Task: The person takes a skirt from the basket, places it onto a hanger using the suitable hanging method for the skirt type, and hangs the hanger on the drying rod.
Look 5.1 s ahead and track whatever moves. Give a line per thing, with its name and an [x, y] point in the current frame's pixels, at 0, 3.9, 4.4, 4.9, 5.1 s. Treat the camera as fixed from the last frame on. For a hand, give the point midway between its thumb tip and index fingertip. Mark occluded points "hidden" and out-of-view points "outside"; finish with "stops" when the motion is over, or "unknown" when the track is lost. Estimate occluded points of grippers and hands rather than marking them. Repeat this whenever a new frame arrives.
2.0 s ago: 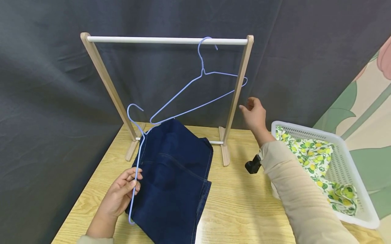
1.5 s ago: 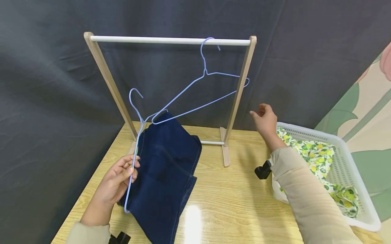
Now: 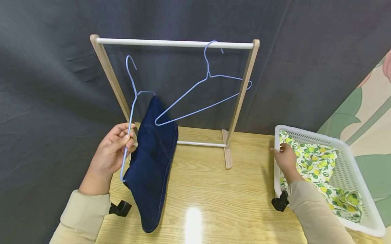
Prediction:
light blue wire hanger: [136, 95] [139, 76] stops
dark blue denim skirt: [151, 161] [153, 142] stops
lemon-print skirt: [315, 171] [315, 171] [313, 170] [311, 169] [308, 167]
left hand: [136, 131] [141, 105] stops

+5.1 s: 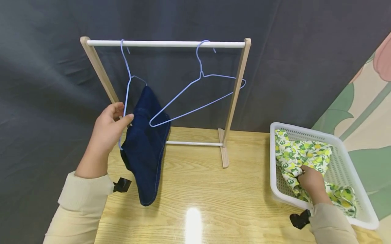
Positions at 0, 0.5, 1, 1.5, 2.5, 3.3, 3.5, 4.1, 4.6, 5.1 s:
lemon-print skirt: [303, 163] [299, 162] [297, 161] [293, 156] [292, 153] [287, 147] [285, 145] [270, 154] [256, 167] [247, 175]
left hand: [131, 108] [140, 112] [154, 119] [164, 125] [178, 138] [179, 142] [179, 142] [182, 144] [190, 151] [197, 159]
right hand: [307, 173] [310, 168] [311, 164] [312, 158] [318, 141] [316, 129] [317, 125] [296, 130] [272, 147] [256, 165]

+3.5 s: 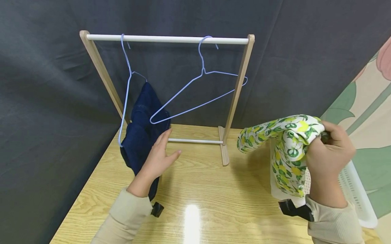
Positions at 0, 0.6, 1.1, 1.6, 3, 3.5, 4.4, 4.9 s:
lemon-print skirt: [288, 144] [273, 152] [258, 165] [248, 173] [248, 180] [239, 180] [226, 185] [226, 185]
left hand: [180, 139] [183, 141] [191, 149] [198, 157] [209, 176] [204, 176] [181, 173] [173, 168]
right hand: [321, 124] [299, 129] [274, 146] [257, 163] [221, 177] [221, 187] [248, 199] [270, 199]

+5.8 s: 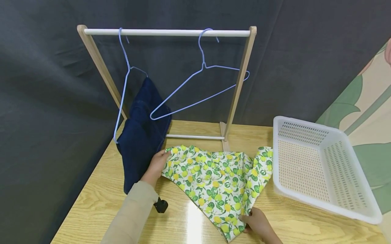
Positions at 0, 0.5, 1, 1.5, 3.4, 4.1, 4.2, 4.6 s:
lemon-print skirt: [219, 184] [217, 185] [212, 188] [213, 192] [202, 195] [203, 195] [206, 193] [206, 195]
left hand: [173, 150] [172, 146] [175, 142] [176, 145] [172, 158] [169, 154] [169, 154] [171, 157]
right hand: [245, 216] [264, 188] [253, 208] [243, 221] [232, 179] [242, 173] [251, 167] [249, 175]

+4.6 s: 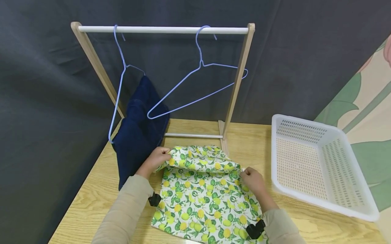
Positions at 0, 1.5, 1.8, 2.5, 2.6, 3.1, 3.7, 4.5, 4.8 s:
lemon-print skirt: [205, 195] [204, 198] [204, 198] [214, 192] [214, 192] [217, 183] [216, 181] [214, 186] [214, 180]
left hand: [169, 156] [181, 162] [181, 162] [178, 172] [175, 170] [174, 147] [177, 139] [174, 150] [173, 137]
right hand: [247, 173] [232, 158] [227, 157] [235, 143] [236, 142] [255, 132] [256, 133] [250, 144] [255, 133]

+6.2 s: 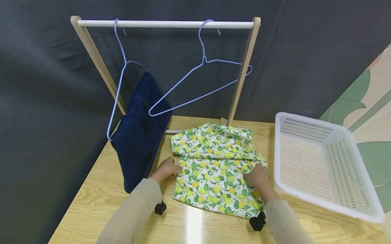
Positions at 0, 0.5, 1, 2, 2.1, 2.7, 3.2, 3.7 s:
lemon-print skirt: [217, 171] [215, 177] [214, 186] [215, 185] [216, 183] [216, 186] stops
left hand: [182, 162] [184, 175] [178, 173] [184, 139] [184, 135] [181, 146] [179, 141] [162, 123]
right hand: [255, 171] [253, 182] [250, 184] [258, 157] [260, 156] [255, 158] [251, 167] [238, 177]

